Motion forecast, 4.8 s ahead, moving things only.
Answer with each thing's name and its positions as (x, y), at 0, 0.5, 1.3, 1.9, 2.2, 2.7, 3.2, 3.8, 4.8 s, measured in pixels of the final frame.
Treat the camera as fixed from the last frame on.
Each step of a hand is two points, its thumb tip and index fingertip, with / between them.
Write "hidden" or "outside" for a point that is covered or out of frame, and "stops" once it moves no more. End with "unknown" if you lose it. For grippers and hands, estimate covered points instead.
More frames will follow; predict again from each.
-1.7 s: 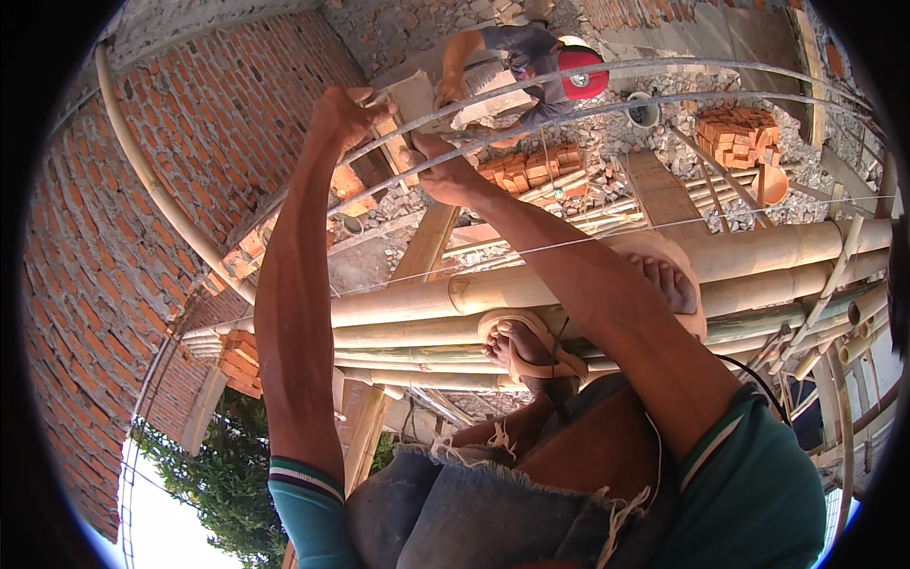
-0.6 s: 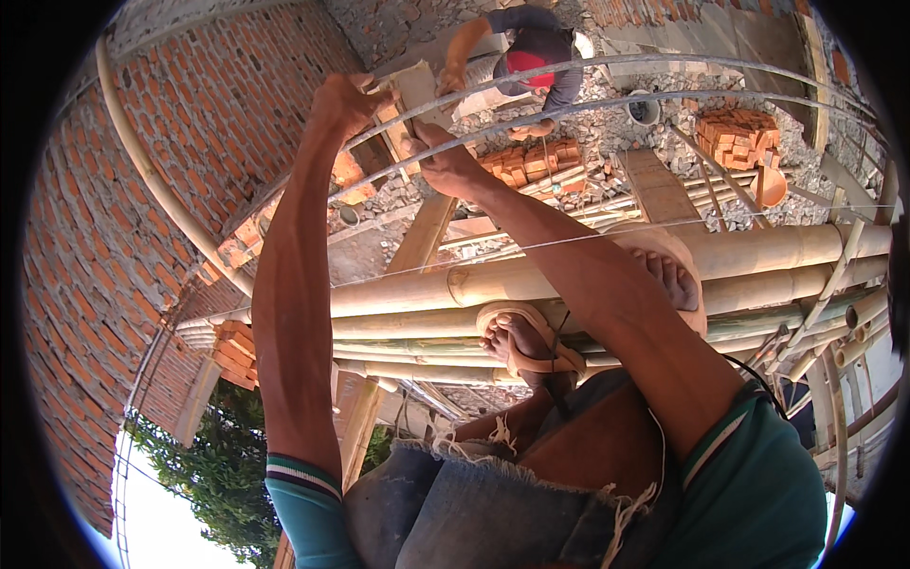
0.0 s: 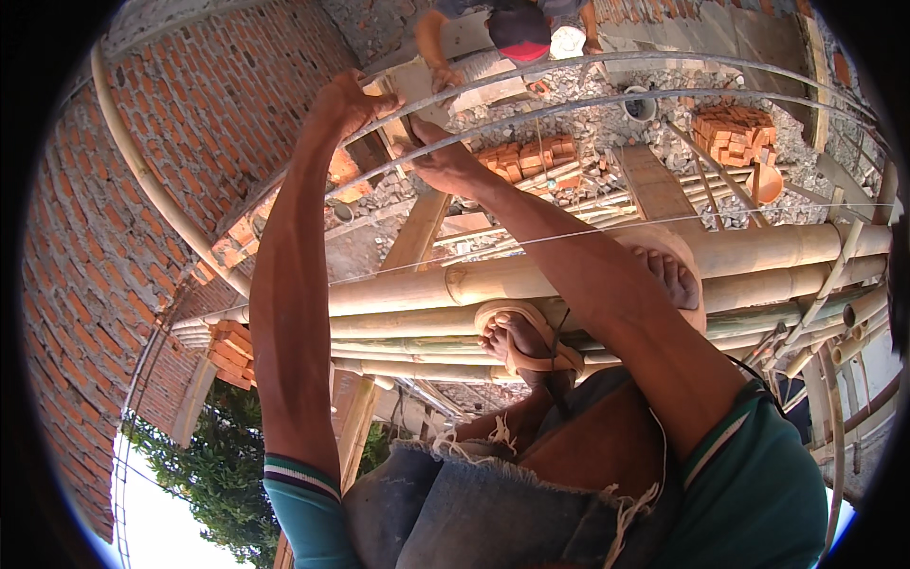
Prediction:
left hand: (399, 104)/(366, 88) (398, 104)/(366, 87) (394, 99)/(360, 81) (396, 102)/(362, 91) (400, 100)/(371, 94) (406, 94)/(378, 88) (400, 81)/(372, 82) (397, 91)/(370, 88) (395, 93)/(362, 88)
right hand: (392, 144)/(396, 128) (391, 146)/(396, 113) (442, 153)/(438, 146) (477, 184)/(479, 181) (576, 302)/(562, 253) (639, 336)/(636, 286) (621, 303)/(577, 262) (446, 133)/(432, 110) (484, 151)/(492, 151)

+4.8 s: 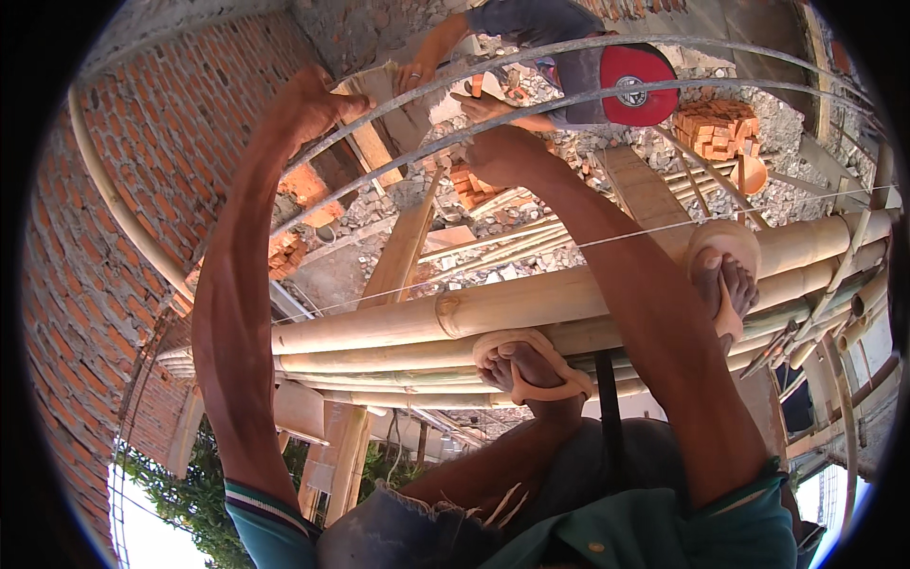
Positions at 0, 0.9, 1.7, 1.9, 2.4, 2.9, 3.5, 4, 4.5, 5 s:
left hand: (368, 98)/(331, 95) (359, 98)/(324, 79) (353, 95)/(329, 81) (347, 95)/(321, 76) (348, 97)/(326, 85) (342, 94)/(328, 81) (344, 93)/(324, 80) (358, 107)/(318, 72) (345, 92)/(320, 69) (355, 93)/(337, 88)
right hand: (470, 160)/(478, 159) (535, 244)/(559, 215) (537, 244)/(559, 218) (535, 245)/(557, 215) (535, 246)/(556, 217) (535, 245)/(556, 216) stops

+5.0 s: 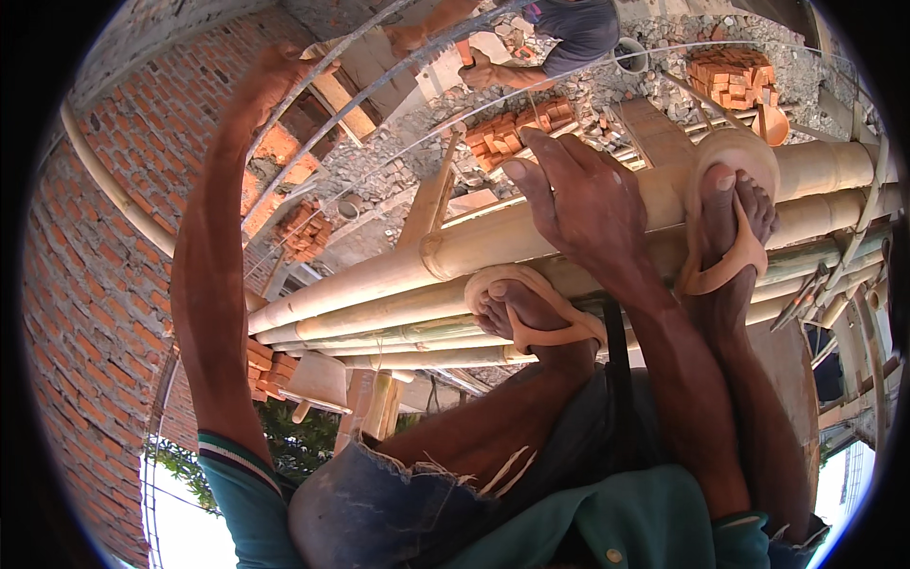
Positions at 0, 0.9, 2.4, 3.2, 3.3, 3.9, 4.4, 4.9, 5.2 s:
left hand: (328, 60)/(315, 59) (329, 65)/(313, 59) (329, 63)/(312, 57) (340, 71)/(301, 47) (340, 70)/(302, 46) (338, 69)/(297, 43) (326, 70)/(301, 58) stops
right hand: (515, 166)/(536, 138) (510, 171)/(533, 140) (511, 172)/(532, 139) (514, 168)/(534, 133) (514, 168)/(534, 133) (517, 161)/(536, 137) (398, 103)/(389, 98) (389, 116)/(381, 92) (390, 109)/(381, 89)

